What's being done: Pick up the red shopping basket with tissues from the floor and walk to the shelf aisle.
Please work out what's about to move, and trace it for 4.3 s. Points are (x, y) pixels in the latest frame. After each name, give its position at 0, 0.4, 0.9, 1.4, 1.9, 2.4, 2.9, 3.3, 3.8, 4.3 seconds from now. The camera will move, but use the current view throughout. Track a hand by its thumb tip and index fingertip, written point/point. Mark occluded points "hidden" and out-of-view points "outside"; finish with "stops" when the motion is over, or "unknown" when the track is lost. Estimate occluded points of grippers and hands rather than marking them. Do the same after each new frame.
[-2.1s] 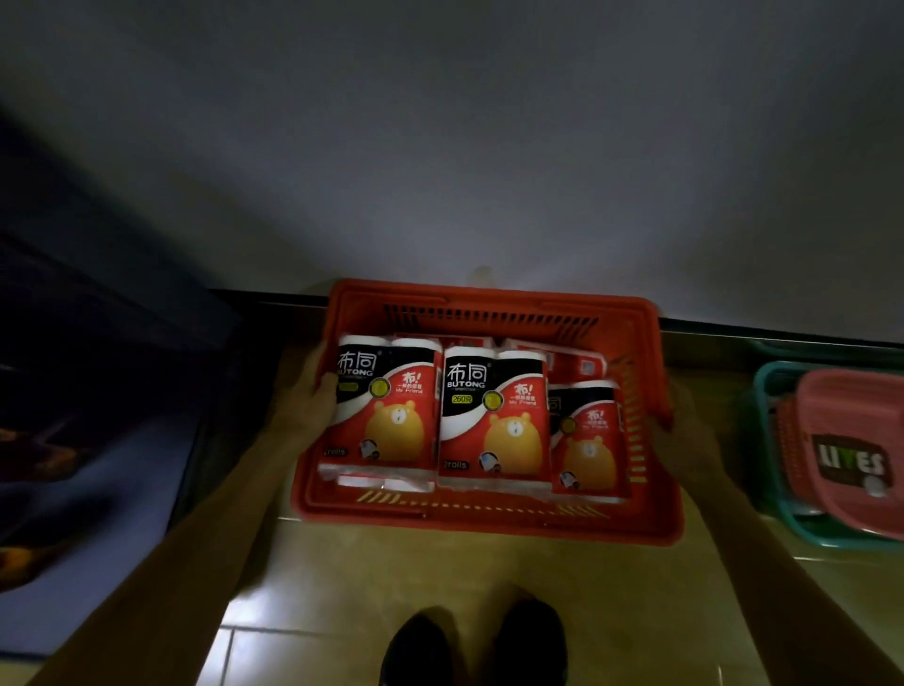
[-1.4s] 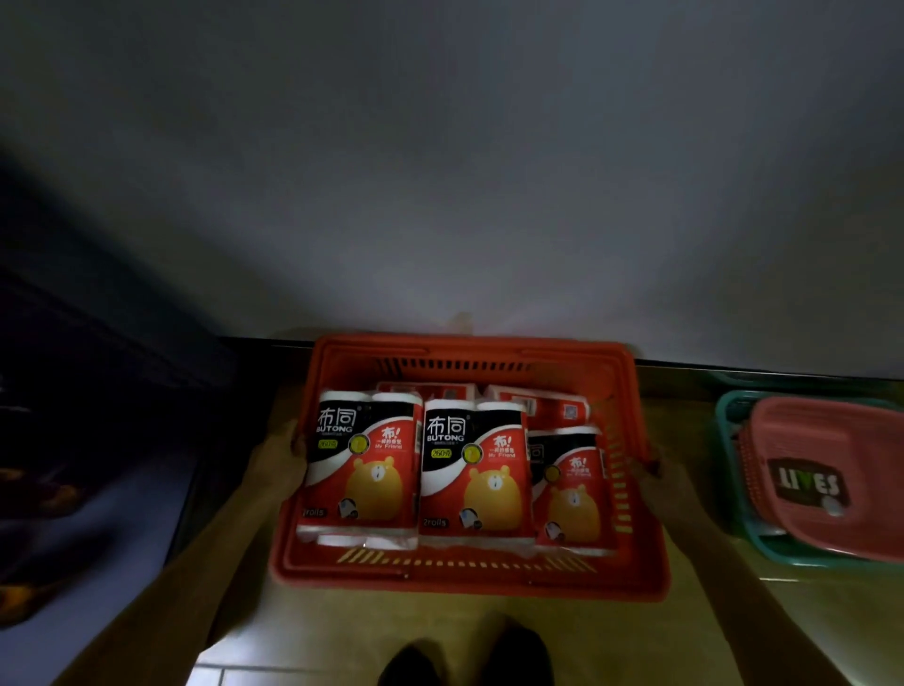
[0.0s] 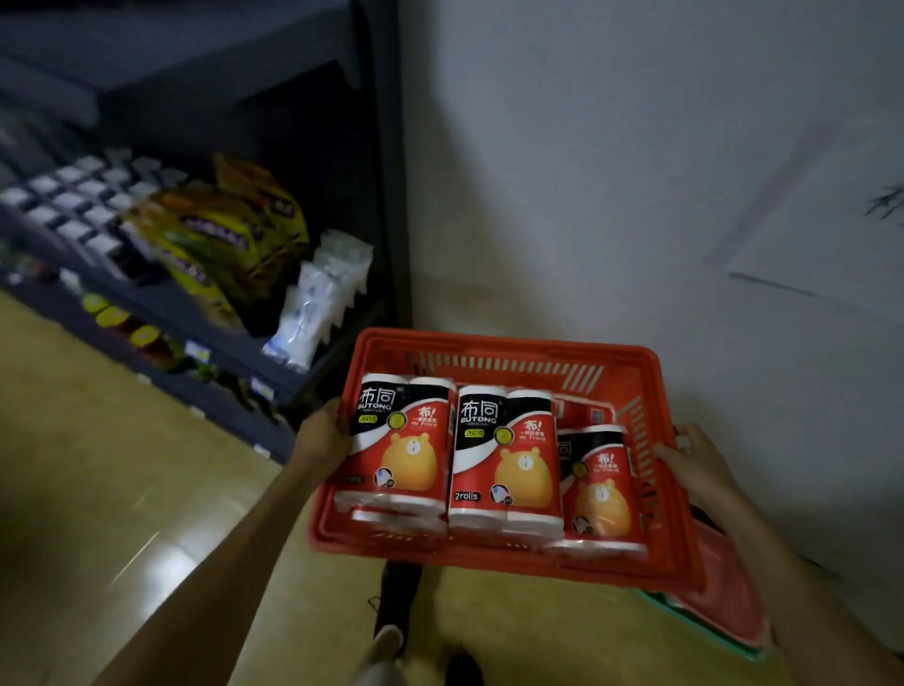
red shopping basket: (506, 458) (350, 571) (48, 649) outside outside outside outside outside outside outside
left hand: (342, 418)/(346, 412) (153, 625)/(167, 608) outside outside outside outside outside outside outside outside
right hand: (649, 445)/(665, 439) (473, 480)/(484, 462) (214, 497)/(225, 482) (40, 405)/(59, 392) outside outside outside outside outside outside

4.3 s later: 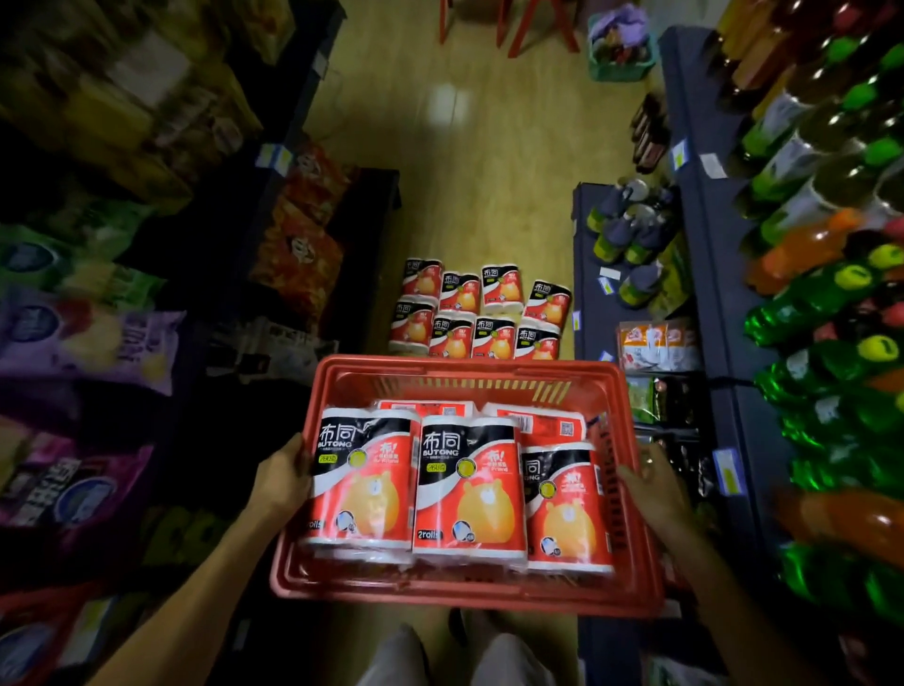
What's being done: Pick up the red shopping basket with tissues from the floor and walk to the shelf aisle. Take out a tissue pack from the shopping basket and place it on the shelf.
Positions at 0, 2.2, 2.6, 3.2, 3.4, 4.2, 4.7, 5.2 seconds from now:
red shopping basket: (468, 484) (459, 372) (455, 362) stops
red and black tissue pack: (362, 478) (362, 478) (362, 478) (409, 383) (410, 384) (411, 378) (409, 357) (413, 336)
red and black tissue pack: (469, 487) (469, 487) (469, 487) (469, 487) (469, 487) (471, 394) (471, 395) (495, 364)
left hand: (305, 456)/(310, 451) (385, 366)/(379, 365) (404, 366)/(393, 357) (410, 360)/(393, 345) (411, 364)/(394, 348) (410, 362)/(398, 345) (407, 342)/(394, 325) (408, 319)/(399, 300)

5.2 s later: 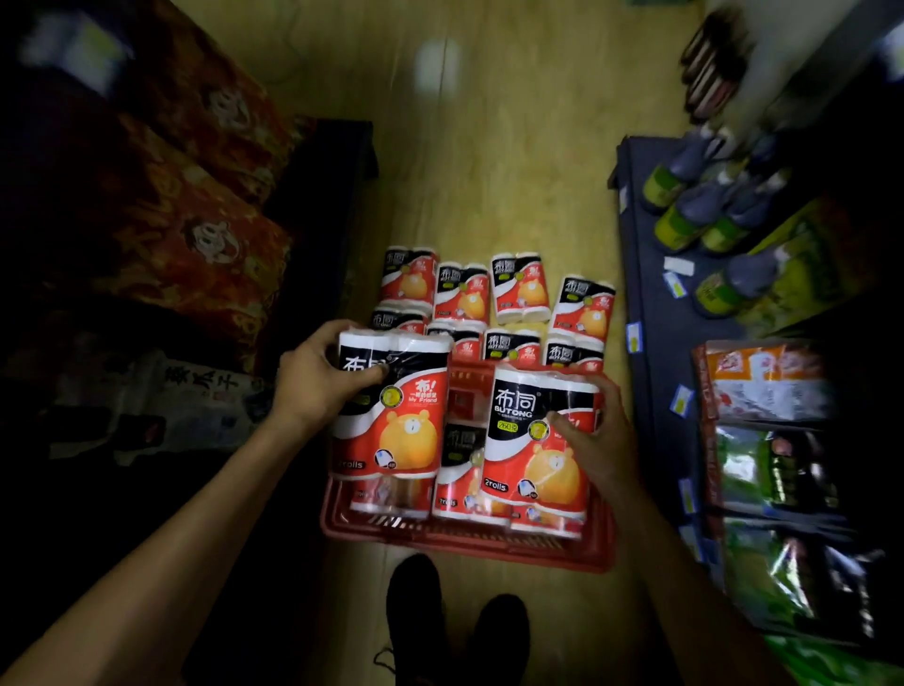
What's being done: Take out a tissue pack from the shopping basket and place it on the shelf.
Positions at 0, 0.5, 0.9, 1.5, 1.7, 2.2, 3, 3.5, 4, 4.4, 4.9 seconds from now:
red and black tissue pack: (391, 403) outside hidden hidden hidden hidden hidden hidden hidden hidden hidden

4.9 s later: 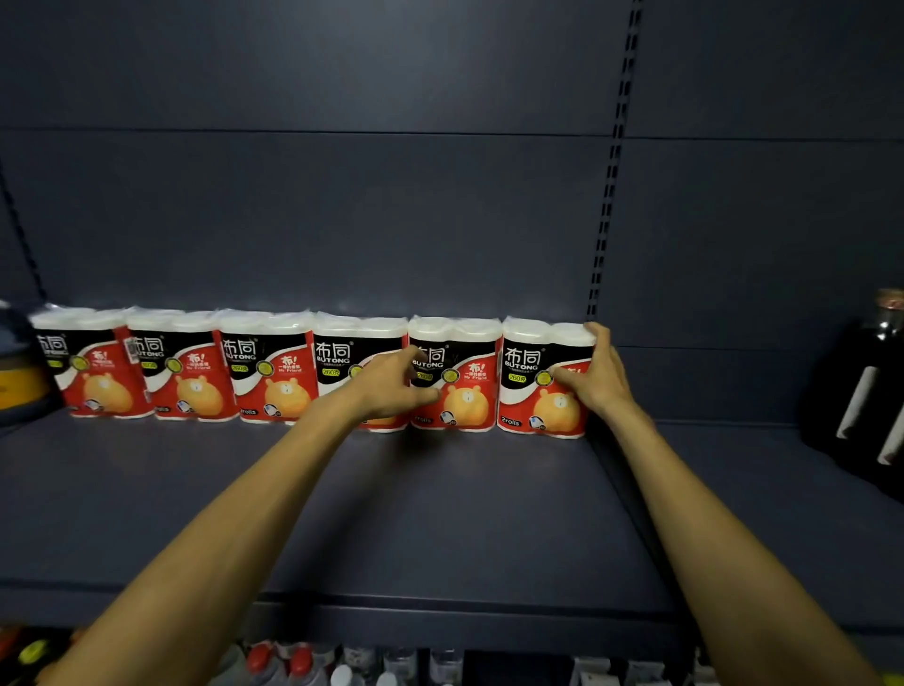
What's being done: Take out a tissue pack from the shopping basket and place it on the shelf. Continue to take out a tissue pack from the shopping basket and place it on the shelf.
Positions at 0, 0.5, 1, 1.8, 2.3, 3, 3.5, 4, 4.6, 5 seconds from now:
left hand: (439, 391)/(423, 354) (342, 441)/(330, 400) outside outside outside outside outside outside outside outside
right hand: (552, 372)/(584, 329) (450, 423)/(468, 385) outside outside outside outside outside outside outside outside

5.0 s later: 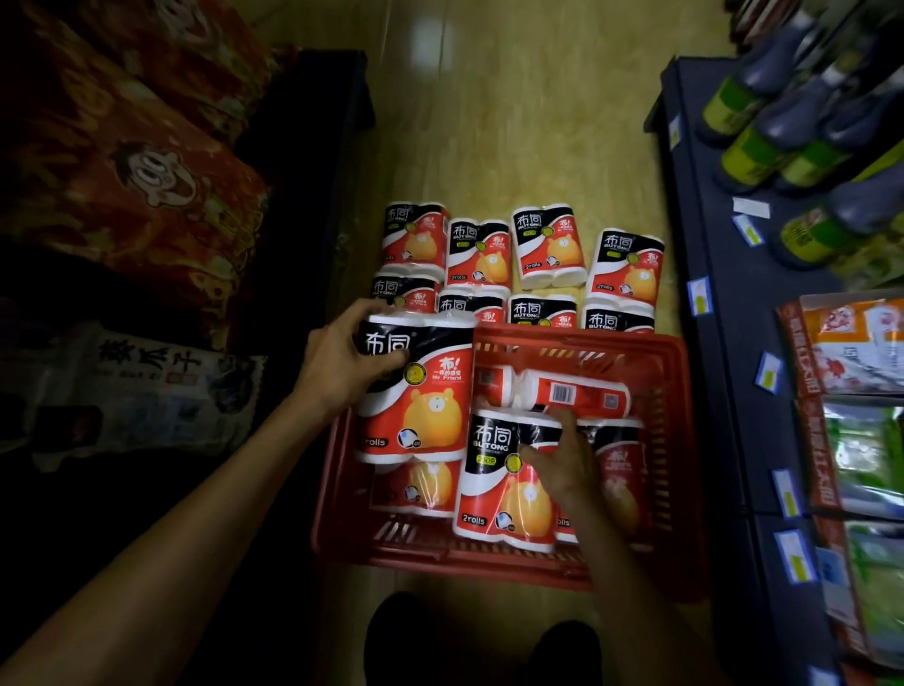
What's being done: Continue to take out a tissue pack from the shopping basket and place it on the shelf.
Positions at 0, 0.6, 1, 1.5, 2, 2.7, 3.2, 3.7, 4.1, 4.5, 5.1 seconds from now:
red and black tissue pack: (415, 388) (375, 373) hidden hidden hidden hidden hidden hidden hidden hidden hidden
red and black tissue pack: (508, 480) (571, 419) outside hidden hidden hidden hidden hidden hidden hidden hidden
left hand: (408, 358)/(394, 315) (353, 329)/(339, 273) unknown
right hand: (515, 450)/(544, 418) (588, 401)/(624, 354) unknown

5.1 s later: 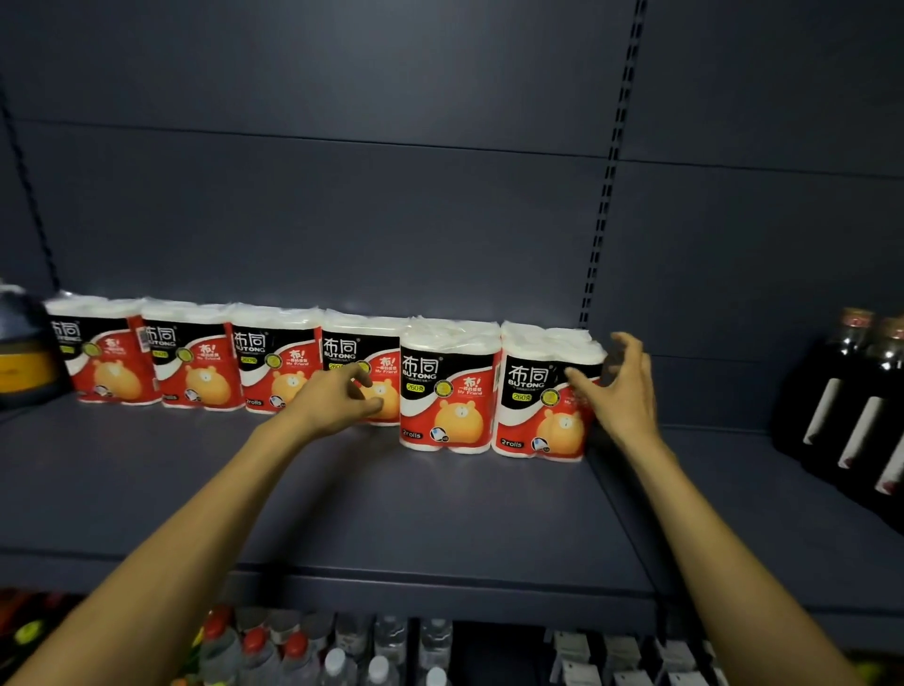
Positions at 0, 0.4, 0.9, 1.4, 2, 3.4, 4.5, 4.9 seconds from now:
left hand: (381, 401)/(370, 386) (325, 444)/(305, 409) outside unknown
right hand: (570, 371)/(609, 338) (442, 444)/(450, 414) outside/(36, 512) outside outside outside outside outside

